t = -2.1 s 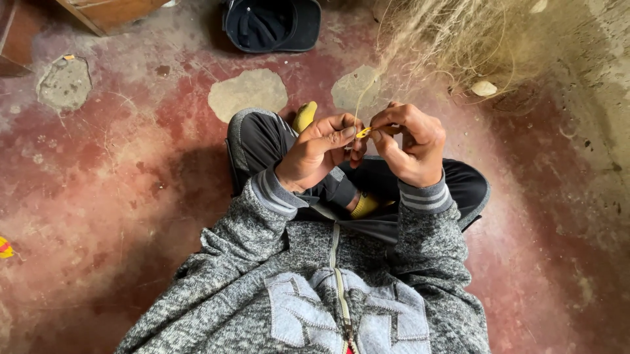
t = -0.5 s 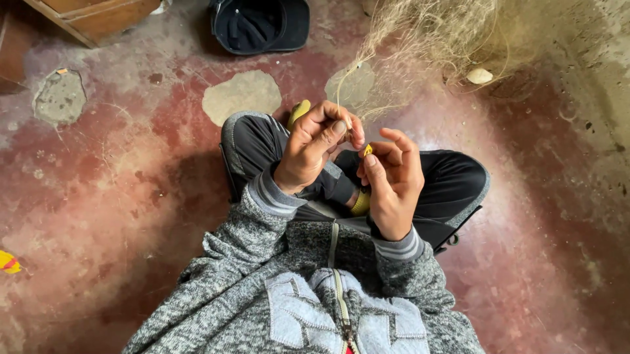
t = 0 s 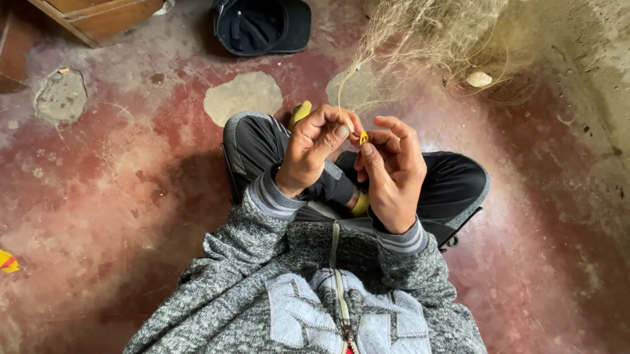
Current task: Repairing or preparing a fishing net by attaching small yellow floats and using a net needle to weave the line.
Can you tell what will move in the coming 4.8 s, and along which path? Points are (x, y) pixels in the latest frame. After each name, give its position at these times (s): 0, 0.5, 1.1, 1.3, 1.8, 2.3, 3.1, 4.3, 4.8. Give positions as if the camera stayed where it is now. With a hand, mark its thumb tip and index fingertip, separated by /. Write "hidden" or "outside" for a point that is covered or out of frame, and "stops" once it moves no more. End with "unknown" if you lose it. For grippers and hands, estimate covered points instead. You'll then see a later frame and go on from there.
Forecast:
yellow net needle: (364, 140) (378, 165) (378, 159) (392, 168) (475, 189) (497, 178) hidden (434, 203) (443, 217)
pale fishing net with edge cord: (428, 37) (422, 38) (419, 42) (417, 43) (419, 45) (418, 47) (414, 44) (415, 49) (416, 52)
left hand: (348, 127)/(353, 131) (342, 123)/(348, 127) (331, 113)/(336, 117) (330, 113)/(334, 112) (329, 117)/(331, 116) (325, 114)/(324, 117) (318, 105)/(317, 104) (312, 105)/(316, 105) (317, 107)/(320, 108)
right hand: (368, 145)/(379, 120) (376, 174)/(372, 166) (362, 161)/(359, 151) (370, 163)/(364, 160) (451, 171)/(442, 171) (520, 161)/(514, 169) (389, 177)/(390, 185) (400, 187)/(407, 203) (404, 200)/(413, 218)

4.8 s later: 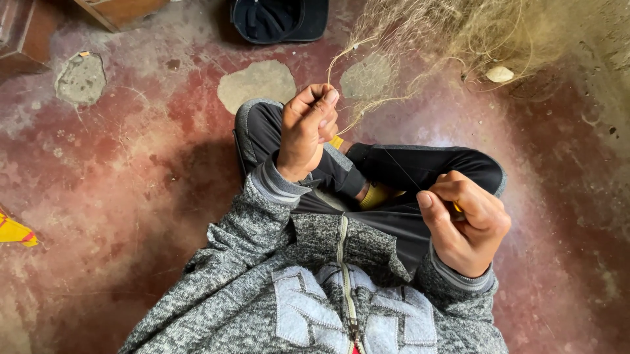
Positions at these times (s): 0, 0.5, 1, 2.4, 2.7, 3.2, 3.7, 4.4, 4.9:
yellow net needle: (458, 207) (463, 217) (492, 189) (515, 163) (520, 170) (353, 225) (338, 196) (407, 127) (390, 92)
pale fishing net with edge cord: (438, 37) (439, 39) (435, 36) (445, 34) (447, 34) (469, 38) (461, 32) (450, 24) (433, 5)
left hand: (332, 93)/(335, 95) (336, 95)/(341, 99) (329, 97)/(332, 104) (332, 96)/(330, 103) (334, 104)/(328, 102) (346, 120)/(355, 136) (354, 124)/(361, 132) (343, 104)/(348, 110) (342, 87)/(346, 95)
right hand: (418, 188)/(426, 208) (424, 194)/(435, 214) (467, 160)/(468, 189) (495, 135)/(490, 161) (498, 142)/(495, 167) (336, 207)/(325, 189) (324, 189)/(318, 165) (410, 130)/(406, 124) (391, 97)/(382, 82)

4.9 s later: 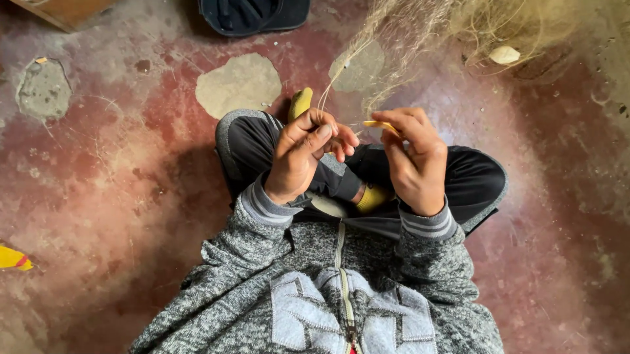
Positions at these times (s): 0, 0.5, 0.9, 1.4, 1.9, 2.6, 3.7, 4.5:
yellow net needle: (384, 126) (373, 136) (361, 146) (374, 143) (433, 188) (360, 271) (376, 169) (514, 265)
pale fishing net with edge cord: (433, 29) (440, 31) (445, 34) (448, 38) (454, 49) (462, 53) (467, 57) (468, 59)
left hand: (328, 126)/(334, 132) (335, 128)/(342, 134) (343, 135)/(350, 139) (343, 136)/(350, 138) (340, 139)/(346, 144) (338, 138)/(344, 144) (343, 151)/(348, 157) (324, 145)/(328, 152)
right hand: (385, 131)/(374, 116) (372, 136)/(366, 129) (372, 151)/(368, 138) (371, 154)/(364, 150) (442, 193)/(436, 180) (362, 266)/(357, 272) (383, 170)/(381, 156) (532, 268)/(531, 261)

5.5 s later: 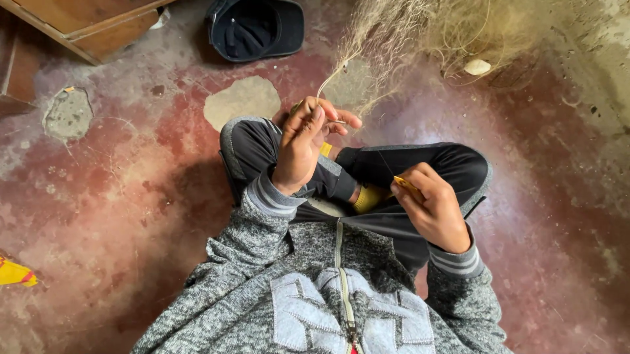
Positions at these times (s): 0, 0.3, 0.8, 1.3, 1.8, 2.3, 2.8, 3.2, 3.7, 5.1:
yellow net needle: (407, 185) (449, 189) (455, 178) (450, 177) (529, 188) (497, 142) (419, 115) (417, 99) (415, 93) (349, 108)
pale fishing net with edge cord: (418, 34) (422, 34) (417, 29) (414, 27) (408, 31) (391, 31) (389, 32) (387, 32) (390, 30) (405, 26)
left hand: (319, 108)/(327, 121) (322, 109)/(330, 126) (308, 119)/(322, 134) (305, 125)/(316, 136) (302, 121)/(317, 133) (292, 123)/(302, 136) (295, 123)/(300, 141) (294, 126)/(299, 146) (295, 125)/(299, 145) (291, 121)/(298, 140)
right hand: (397, 184)/(396, 181) (439, 189)/(429, 191) (445, 177)/(435, 181) (440, 176)/(431, 180) (558, 181)/(533, 184) (471, 137)/(462, 145) (398, 109)/(394, 111) (391, 88)/(389, 89) (387, 86)/(390, 90) (351, 105)/(342, 105)

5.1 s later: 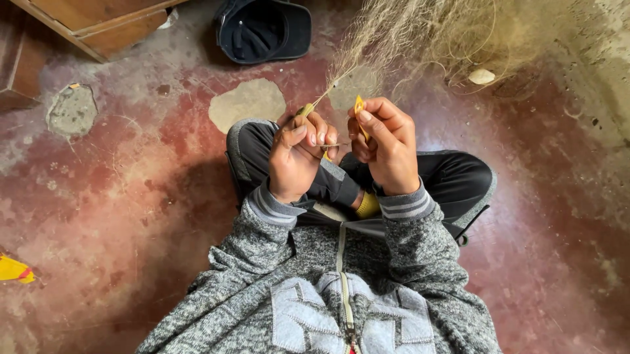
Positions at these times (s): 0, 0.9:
yellow net needle: (361, 116) (378, 98)
right hand: (363, 113)/(354, 112) (376, 98)/(374, 93)

